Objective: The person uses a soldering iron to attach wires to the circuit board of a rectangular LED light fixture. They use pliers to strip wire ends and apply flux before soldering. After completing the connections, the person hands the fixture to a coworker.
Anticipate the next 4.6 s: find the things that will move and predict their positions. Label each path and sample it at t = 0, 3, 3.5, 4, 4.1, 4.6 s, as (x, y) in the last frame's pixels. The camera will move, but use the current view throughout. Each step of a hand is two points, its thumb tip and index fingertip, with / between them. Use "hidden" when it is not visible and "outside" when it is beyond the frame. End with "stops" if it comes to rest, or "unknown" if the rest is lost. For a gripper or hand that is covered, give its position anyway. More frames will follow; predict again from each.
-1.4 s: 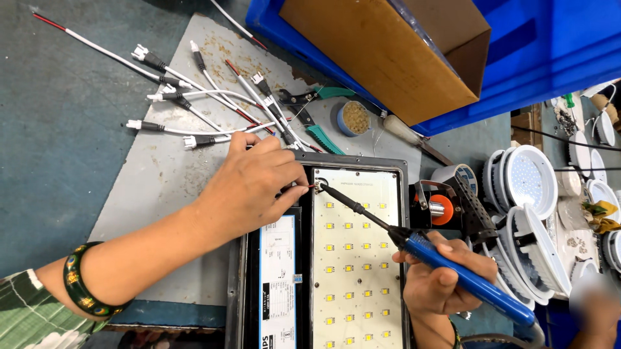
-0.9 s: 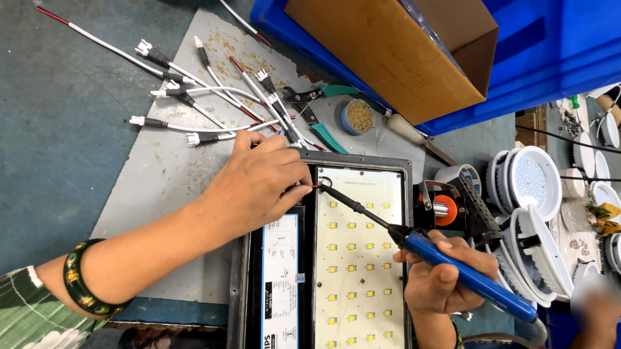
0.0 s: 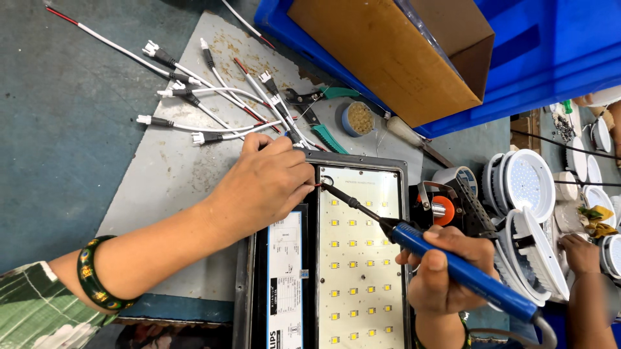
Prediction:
blue-handled soldering iron: (422, 244) (473, 249) stops
rectangular LED light fixture: (325, 264) (325, 264) (333, 237) (311, 252) stops
stack of round white LED lights: (529, 257) (529, 257) (529, 257) (529, 257) (529, 257) (487, 241)
right hand: (436, 254)/(441, 239) (445, 314)/(440, 294) (360, 341)/(342, 306) outside/(485, 315) (522, 316)/(481, 290) (512, 288)/(491, 263)

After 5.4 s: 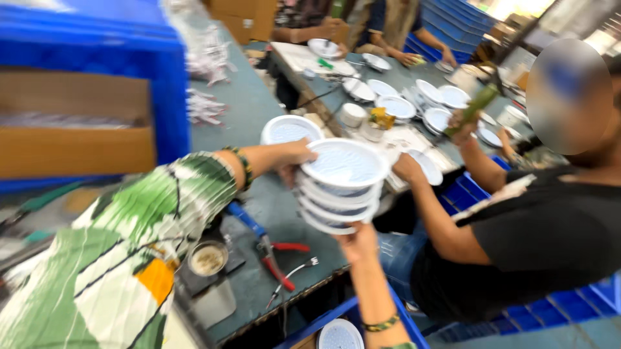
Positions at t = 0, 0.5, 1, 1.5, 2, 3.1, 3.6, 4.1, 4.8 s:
rectangular LED light fixture: (94, 315) (94, 315) (94, 315) (94, 315) (94, 315) (139, 316) (105, 334) (101, 332) (211, 338)
stack of round white LED lights: (341, 182) (221, 151) outside outside outside outside outside stops
left hand: (319, 157)/(310, 149) (108, 135)/(163, 149) outside outside outside outside outside outside (147, 332)/(144, 273)
right hand: (348, 217)/(349, 204) (257, 193)/(242, 177) outside outside (302, 311)/(296, 296) (289, 198)/(276, 215) (249, 322)/(242, 312) (181, 313)/(189, 308) outside/(334, 344)

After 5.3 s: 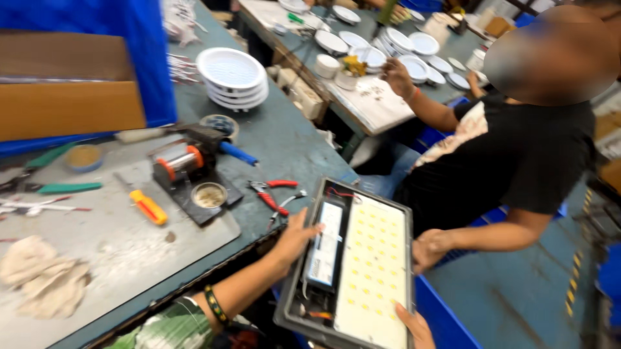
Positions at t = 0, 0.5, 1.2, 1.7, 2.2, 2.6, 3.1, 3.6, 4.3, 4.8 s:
blue-handled soldering iron: (230, 150) (230, 150) (230, 150) (230, 150) (230, 150) (261, 159) (344, 200) (380, 185) (387, 117) (387, 117)
rectangular LED light fixture: (354, 264) (362, 220) (368, 208) (362, 171) stops
left hand: (320, 223)/(308, 206) (329, 194)/(313, 185) (304, 274)/(316, 260) (202, 282)/(206, 272) (210, 284)/(214, 268) (215, 278)/(218, 263) (222, 276)/(225, 262) (222, 277)/(224, 262) (226, 279)/(228, 265) (89, 338)/(85, 323)
right hand: (398, 304)/(388, 293) (398, 252)/(389, 247) (429, 234)/(408, 236) (408, 280)/(410, 273) (292, 192)/(297, 179) (273, 172)/(281, 167) (362, 217)/(357, 213) (396, 216)/(391, 216) (426, 197)/(432, 187) (425, 130)/(407, 131)

